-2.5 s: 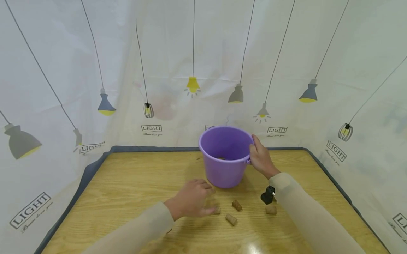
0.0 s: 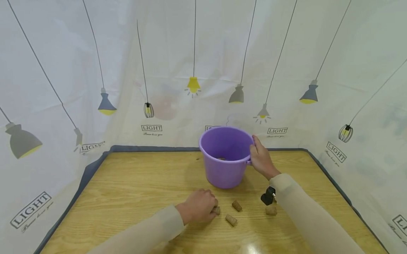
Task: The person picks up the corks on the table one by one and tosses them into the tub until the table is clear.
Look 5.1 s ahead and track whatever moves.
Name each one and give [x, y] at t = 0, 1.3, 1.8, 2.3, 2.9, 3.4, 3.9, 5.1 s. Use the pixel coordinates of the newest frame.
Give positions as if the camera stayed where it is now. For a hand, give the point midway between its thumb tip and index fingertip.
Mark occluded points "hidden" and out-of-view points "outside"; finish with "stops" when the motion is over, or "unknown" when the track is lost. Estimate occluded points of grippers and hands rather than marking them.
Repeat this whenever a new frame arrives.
light tan cork: [216, 210] [218, 195] [219, 185] [220, 177] [222, 165] [223, 153] [225, 148] hidden
left hand: [212, 208] [218, 194] [219, 184] [221, 176] [222, 165] [222, 154] [224, 150] [224, 146]

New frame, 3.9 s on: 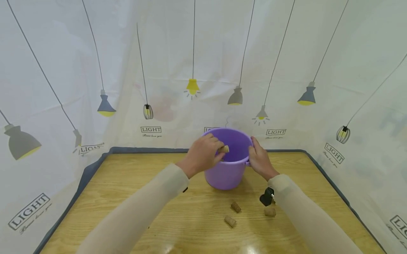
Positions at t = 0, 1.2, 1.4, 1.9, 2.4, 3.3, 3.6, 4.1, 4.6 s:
left hand: [223, 151] [223, 147] [223, 146] [218, 143] [212, 136] [204, 134] [204, 136] stops

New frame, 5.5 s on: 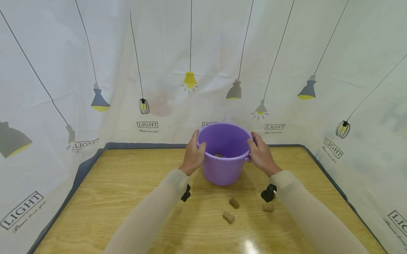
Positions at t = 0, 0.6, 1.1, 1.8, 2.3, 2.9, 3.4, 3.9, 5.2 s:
dark brown cork: hidden [270, 194] [270, 194] [270, 194] [270, 194] [270, 194] [270, 194] [270, 193] [267, 170]
right hand: [249, 134] [253, 135] [257, 140] [258, 155] [260, 170] [266, 185] [268, 191] [268, 191] [265, 171]

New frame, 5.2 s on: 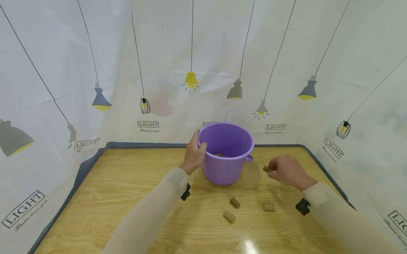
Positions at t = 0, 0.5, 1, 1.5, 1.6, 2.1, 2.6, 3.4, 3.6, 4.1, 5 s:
dark brown cork: [268, 170] [266, 152] [261, 142] [250, 139] [248, 139] [237, 140] hidden hidden hidden hidden hidden
right hand: [266, 170] [264, 153] [259, 144] [248, 141] [246, 141] [236, 143] [233, 141] [235, 141] [238, 141] [246, 142] [257, 155]

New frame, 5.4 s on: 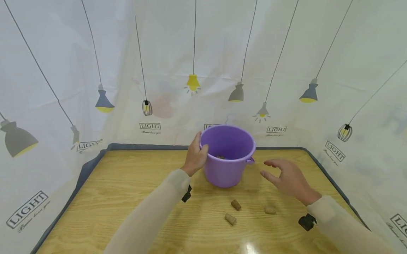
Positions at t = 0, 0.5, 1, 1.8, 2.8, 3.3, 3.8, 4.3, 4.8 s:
light tan cork: [270, 210] [270, 210] [270, 210] [270, 209] [269, 208] [267, 199] [268, 183] [266, 169] [264, 158]
right hand: [260, 165] [261, 179] [263, 192] [266, 207] [265, 205] [264, 196] [265, 182] [263, 170] [260, 158]

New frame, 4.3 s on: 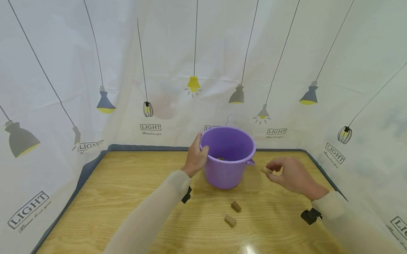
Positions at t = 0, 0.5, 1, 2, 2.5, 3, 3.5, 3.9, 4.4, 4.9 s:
light tan cork: [266, 171] [264, 159] [255, 150] [238, 145] [232, 154] hidden hidden hidden hidden hidden
right hand: [263, 171] [260, 160] [253, 151] [236, 146] [232, 146] [232, 144] [235, 145] [236, 148] [240, 151] [243, 156]

